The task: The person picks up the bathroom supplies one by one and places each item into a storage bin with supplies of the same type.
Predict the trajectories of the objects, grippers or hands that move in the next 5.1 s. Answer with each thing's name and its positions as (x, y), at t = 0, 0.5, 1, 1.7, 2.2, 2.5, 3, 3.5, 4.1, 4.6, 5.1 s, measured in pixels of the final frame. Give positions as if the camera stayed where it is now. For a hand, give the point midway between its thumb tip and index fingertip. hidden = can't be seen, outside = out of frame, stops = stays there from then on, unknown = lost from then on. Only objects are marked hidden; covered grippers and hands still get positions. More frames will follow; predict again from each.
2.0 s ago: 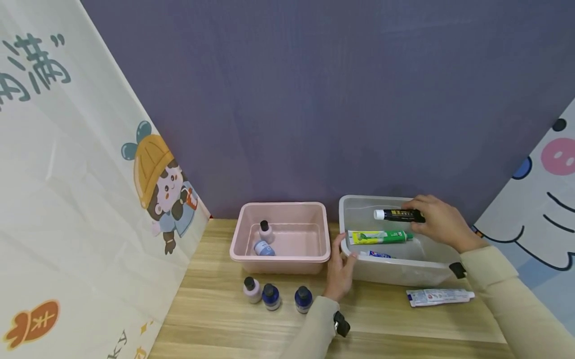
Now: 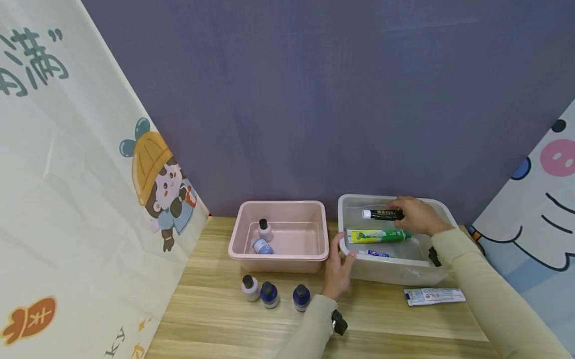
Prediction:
black toothpaste tube: (387, 214) (383, 214) (383, 215) (381, 221) (383, 224) (384, 224) (385, 225) (386, 252) stops
right hand: (396, 218) (392, 217) (391, 218) (388, 225) (391, 228) (392, 228) (396, 227) (398, 220) (409, 211) (445, 238) (482, 268)

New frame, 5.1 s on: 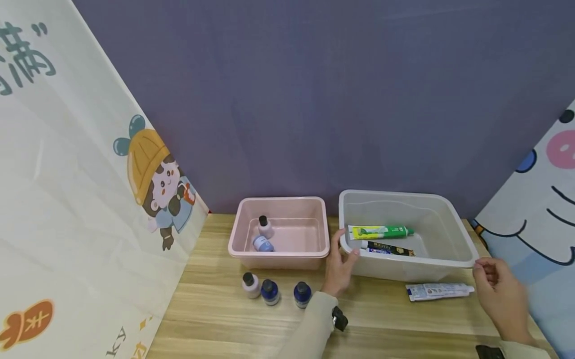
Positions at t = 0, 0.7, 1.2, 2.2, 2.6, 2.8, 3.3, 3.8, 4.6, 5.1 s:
right hand: (487, 265) (451, 294) (450, 294) (451, 303) (451, 304) (451, 305) (448, 302) (447, 300) (446, 297) (441, 292)

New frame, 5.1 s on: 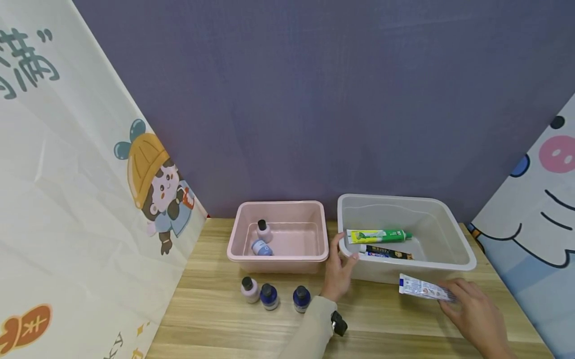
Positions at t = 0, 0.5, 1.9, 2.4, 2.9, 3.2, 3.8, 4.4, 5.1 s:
white and blue toothpaste tube: (431, 291) (431, 287) (431, 277) (427, 269) (426, 263) (425, 260) (422, 248) (419, 239) (414, 232)
right hand: (439, 295) (445, 294) (446, 283) (442, 274) (440, 267) (440, 263) (437, 251) (429, 241) (427, 236)

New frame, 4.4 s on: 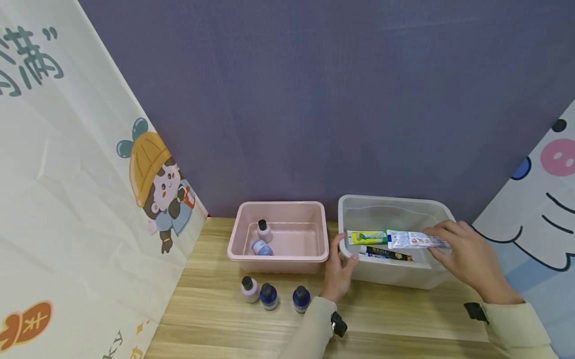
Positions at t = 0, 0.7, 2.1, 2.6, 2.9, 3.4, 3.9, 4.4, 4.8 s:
white and blue toothpaste tube: (420, 240) (414, 234) (405, 226) (400, 226) (398, 226) (396, 224) (392, 223) stops
right hand: (429, 242) (427, 238) (413, 228) (409, 227) (405, 227) (404, 227) (401, 226) stops

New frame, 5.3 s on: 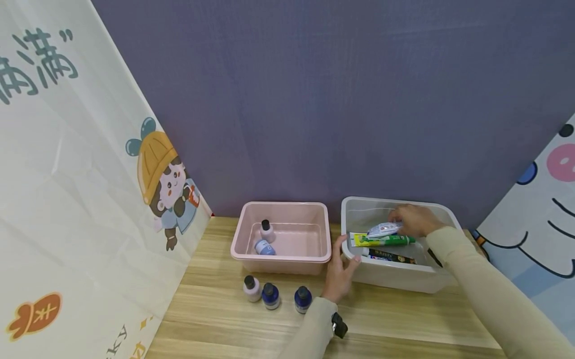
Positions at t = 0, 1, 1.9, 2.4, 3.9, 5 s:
white and blue toothpaste tube: (389, 228) (388, 229) (396, 248) stops
left hand: (356, 247) (356, 247) (356, 247) (354, 246) (340, 302) (245, 282)
right hand: (399, 231) (399, 232) (401, 223) (405, 229) (346, 262) (325, 248)

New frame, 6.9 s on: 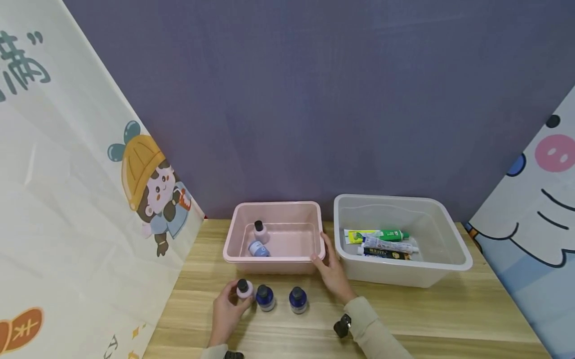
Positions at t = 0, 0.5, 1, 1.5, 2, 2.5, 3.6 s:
pink bottle with black cap: (244, 290) (241, 290) (235, 284) (234, 282) (232, 281) (230, 278) (229, 269)
left hand: (248, 293) (244, 292) (238, 286) (236, 284) (234, 283) (233, 278) (232, 270)

